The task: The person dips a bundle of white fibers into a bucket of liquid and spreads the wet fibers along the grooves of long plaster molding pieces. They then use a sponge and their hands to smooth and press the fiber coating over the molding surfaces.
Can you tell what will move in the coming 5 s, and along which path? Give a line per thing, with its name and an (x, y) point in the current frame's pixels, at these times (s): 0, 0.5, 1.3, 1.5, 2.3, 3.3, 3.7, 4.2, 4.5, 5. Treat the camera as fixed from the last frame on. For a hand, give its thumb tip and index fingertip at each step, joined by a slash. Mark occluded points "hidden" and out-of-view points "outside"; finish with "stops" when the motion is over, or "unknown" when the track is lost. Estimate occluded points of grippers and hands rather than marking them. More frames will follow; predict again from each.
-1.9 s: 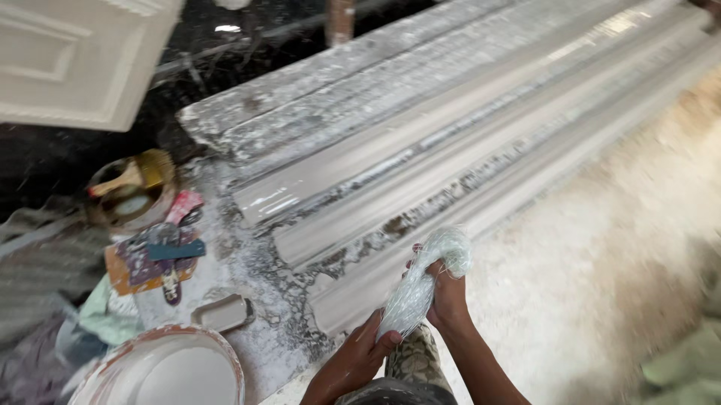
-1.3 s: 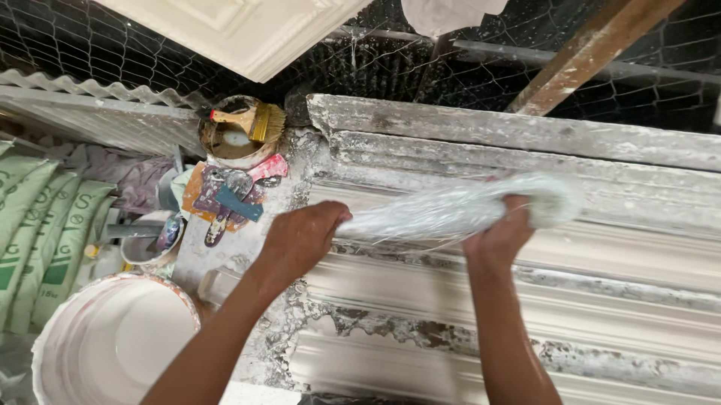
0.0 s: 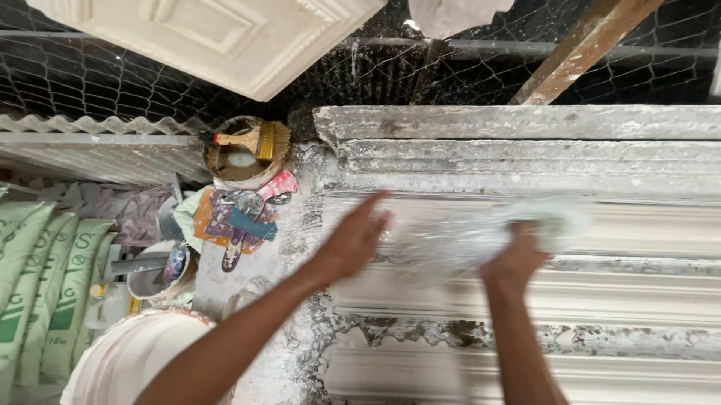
bundle of white fibers: (496, 231) (627, 211) (631, 169) (563, 190) (631, 194) outside outside outside outside outside
left hand: (382, 222)/(379, 202) (321, 222)/(309, 203) (395, 205)/(381, 197) (478, 222)/(474, 215) (529, 231)/(524, 233) (539, 223)/(513, 202) (571, 224)/(562, 226) (655, 245)/(652, 242) (605, 213)/(582, 205) (634, 223)/(618, 226)
right hand: (521, 217)/(531, 210) (665, 210)/(671, 211) (647, 165)/(675, 160) (582, 176)/(605, 158) (689, 177)/(660, 158) outside outside outside outside outside

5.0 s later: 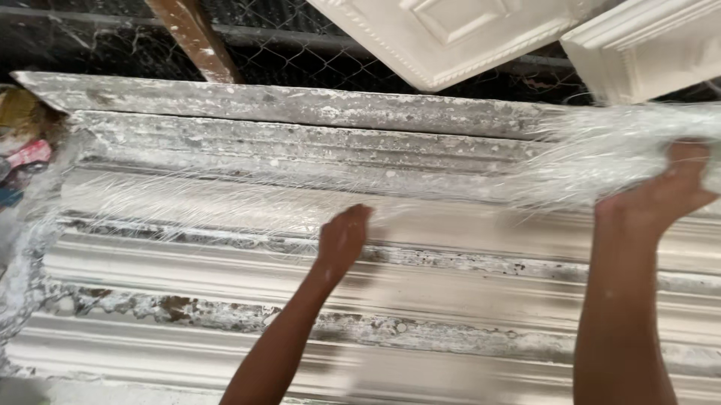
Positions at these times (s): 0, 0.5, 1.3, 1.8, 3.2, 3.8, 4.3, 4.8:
bundle of white fibers: (625, 152) (612, 197) outside outside outside outside outside outside
left hand: (364, 214)/(361, 218) (402, 227)/(406, 232) (417, 231)/(419, 224) (564, 232)/(548, 236) (619, 250)/(620, 249) (688, 264)/(679, 267) outside/(681, 223) outside
right hand: (698, 177)/(670, 147) (661, 204)/(644, 190) outside outside outside outside outside outside

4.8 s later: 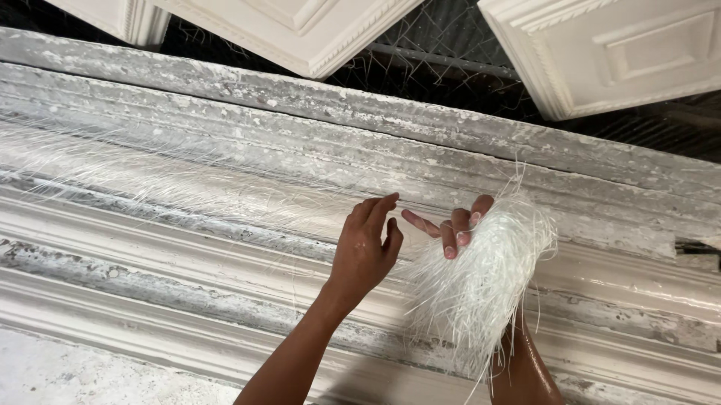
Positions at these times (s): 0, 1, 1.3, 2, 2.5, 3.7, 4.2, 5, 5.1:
bundle of white fibers: (493, 270) (463, 228) (485, 217) (486, 222) (569, 188) (588, 246) outside outside (698, 290)
left hand: (394, 223)/(396, 195) (391, 233)/(407, 222) (400, 246)/(407, 248) (415, 251)/(416, 252) (251, 194)/(231, 172) (525, 282)/(514, 255) (454, 241)/(432, 231) (552, 275)/(534, 253) (595, 308)/(594, 290)
right hand: (510, 241)/(478, 224) (471, 208)/(471, 207) (511, 204)/(502, 199) (507, 216)/(516, 203) (580, 188)/(574, 175) (622, 250)/(606, 250) outside outside (715, 291)/(701, 279)

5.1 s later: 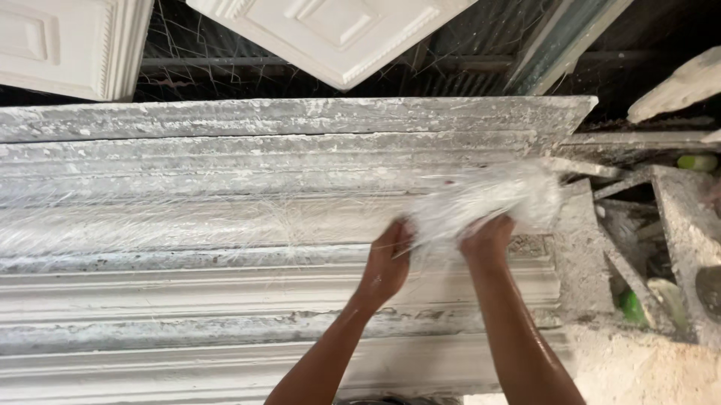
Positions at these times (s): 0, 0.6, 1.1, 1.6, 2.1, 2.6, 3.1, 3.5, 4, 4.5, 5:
bundle of white fibers: (484, 200) (567, 172) (643, 131) (644, 142) (554, 179) outside (704, 174) outside outside (676, 198) outside
left hand: (403, 237)/(406, 223) (442, 209)/(418, 190) (420, 209)/(408, 202) (413, 203)/(419, 202) (430, 206)/(416, 191) (443, 223)/(434, 221) (534, 217)/(531, 222) (532, 209)/(512, 195) (516, 215)/(504, 216) (565, 218)/(565, 223) (499, 216)/(489, 220)
right hand: (504, 198)/(505, 193) (589, 167)/(575, 160) (703, 120)/(676, 108) (680, 147)/(654, 132) (574, 177)/(554, 171) outside outside/(698, 152) outside outside (682, 192)/(655, 182) outside

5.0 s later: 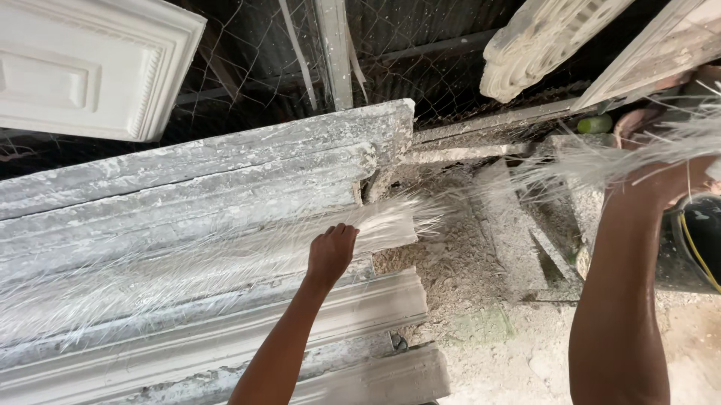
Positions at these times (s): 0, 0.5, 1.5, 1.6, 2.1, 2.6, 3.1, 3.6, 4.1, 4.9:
bundle of white fibers: (648, 152) (593, 162) (438, 149) (426, 158) (235, 212) (16, 311) (16, 221) outside outside outside
left hand: (359, 231)/(351, 237) (339, 234)/(335, 232) (169, 275)/(173, 278) (132, 273)/(134, 274) outside outside outside outside outside outside
right hand: (703, 127)/(676, 110) (629, 146)/(605, 131) (447, 133)/(424, 127) (439, 138)/(414, 133) (239, 202)/(219, 208) (55, 271)/(44, 276) outside outside outside outside

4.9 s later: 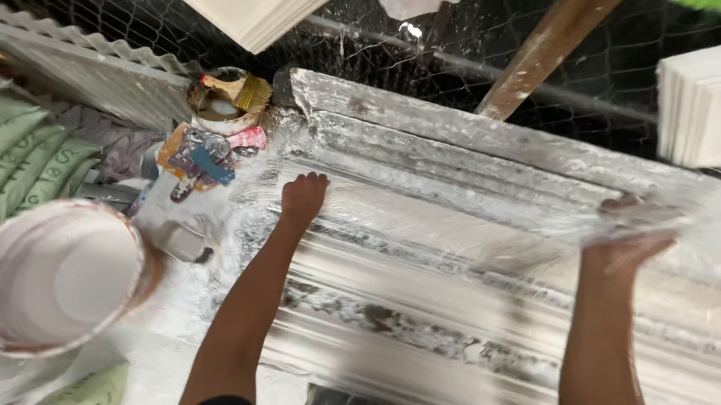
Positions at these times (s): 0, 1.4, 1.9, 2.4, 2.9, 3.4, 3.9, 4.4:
bundle of white fibers: (636, 219) (163, 348) outside outside outside hidden hidden hidden
left hand: (329, 178)/(321, 180) outside outside outside outside outside outside outside
right hand: (686, 211)/(656, 194) (142, 337)/(141, 320) outside outside outside outside outside outside

